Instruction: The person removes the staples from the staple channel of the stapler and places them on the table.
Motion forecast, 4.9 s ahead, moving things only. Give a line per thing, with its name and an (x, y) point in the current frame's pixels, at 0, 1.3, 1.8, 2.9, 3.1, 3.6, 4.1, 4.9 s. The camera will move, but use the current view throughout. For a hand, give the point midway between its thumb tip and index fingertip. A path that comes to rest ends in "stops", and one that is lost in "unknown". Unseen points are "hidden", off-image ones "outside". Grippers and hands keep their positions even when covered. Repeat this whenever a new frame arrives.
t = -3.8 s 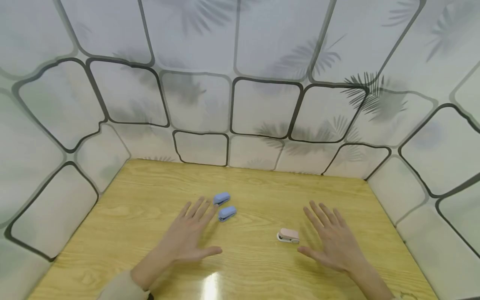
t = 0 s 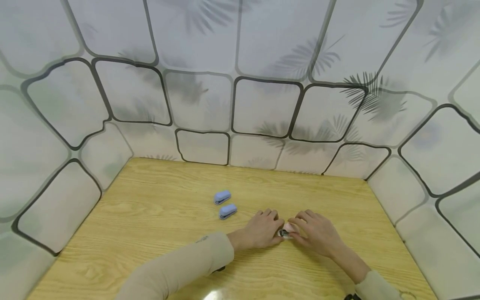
right hand: (289, 228) (306, 225) (302, 218) (304, 215) (307, 216) (306, 218) (301, 224) (289, 230)

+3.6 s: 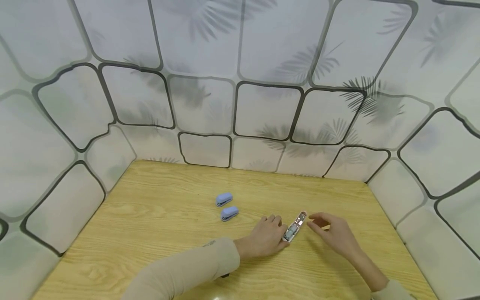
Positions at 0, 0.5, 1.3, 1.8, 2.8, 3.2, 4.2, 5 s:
strip of staples: hidden hidden hidden (289, 233) (300, 235) (300, 244) (298, 253) (298, 253)
left hand: (286, 238) (286, 238) (287, 238) (287, 237) (286, 238) (286, 239) (286, 237) (253, 220)
right hand: (307, 219) (302, 225) (290, 232) (289, 234) (302, 233) (301, 241) (300, 250) (280, 229)

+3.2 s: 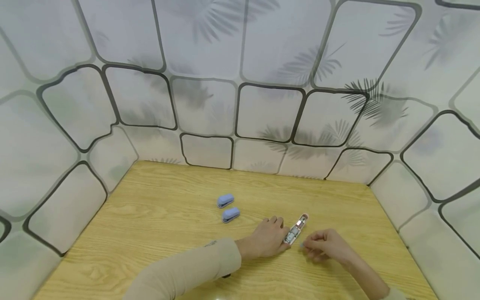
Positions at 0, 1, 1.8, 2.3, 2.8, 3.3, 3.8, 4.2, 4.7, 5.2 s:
blue mini stapler: (231, 215) (231, 215) (231, 215) (231, 215) (231, 215) (230, 214) (231, 215) (235, 219) (241, 225) (248, 229)
left hand: (287, 241) (287, 240) (254, 221) (228, 216) (221, 218) (223, 220) (226, 221) (230, 223) (236, 229) (243, 232)
right hand: (303, 244) (302, 252) (281, 231) (254, 223) (233, 216) (230, 212) (232, 214) (237, 219) (243, 224) (250, 228)

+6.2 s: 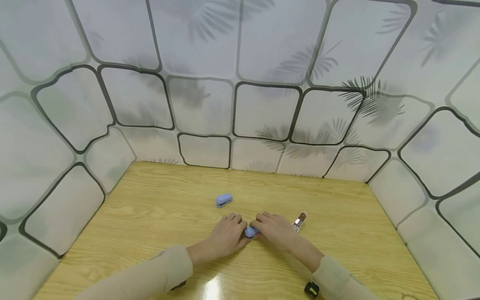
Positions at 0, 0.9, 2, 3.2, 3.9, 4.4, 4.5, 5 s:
blue mini stapler: (251, 232) (252, 230) (259, 228) (262, 224) stops
right hand: (253, 232) (254, 229) (266, 223) (271, 217) (273, 216) (269, 219) (267, 220) (260, 225)

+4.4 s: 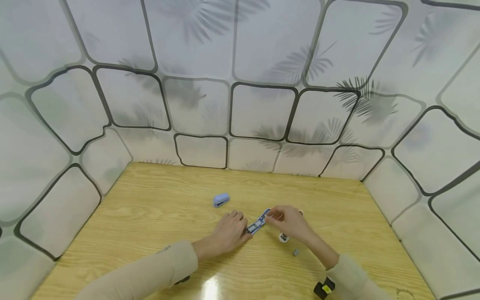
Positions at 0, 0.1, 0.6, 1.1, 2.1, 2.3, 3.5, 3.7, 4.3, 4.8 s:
strip of staples: hidden hidden hidden hidden hidden (253, 229) (259, 251) stops
left hand: (247, 234) (247, 234) (247, 234) (247, 234) (247, 234) (247, 234) (248, 234) (248, 234) (244, 232) (224, 226)
right hand: (266, 218) (265, 219) (257, 224) (254, 227) (253, 228) (253, 227) (262, 247) (261, 249) (259, 247) (243, 222)

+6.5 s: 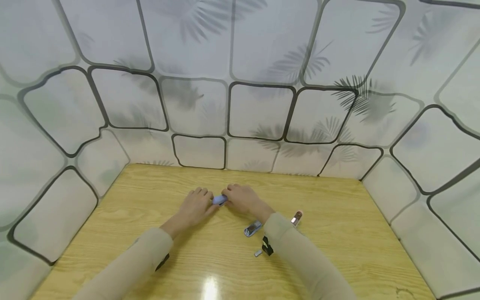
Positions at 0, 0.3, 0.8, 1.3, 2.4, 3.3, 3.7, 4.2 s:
blue mini stapler: (219, 200) (218, 203) (215, 212) (213, 221) (209, 230) stops
left hand: (215, 204) (213, 207) (211, 215) (207, 225) (204, 234) stops
right hand: (224, 199) (224, 202) (222, 210) (219, 218) (211, 229) stops

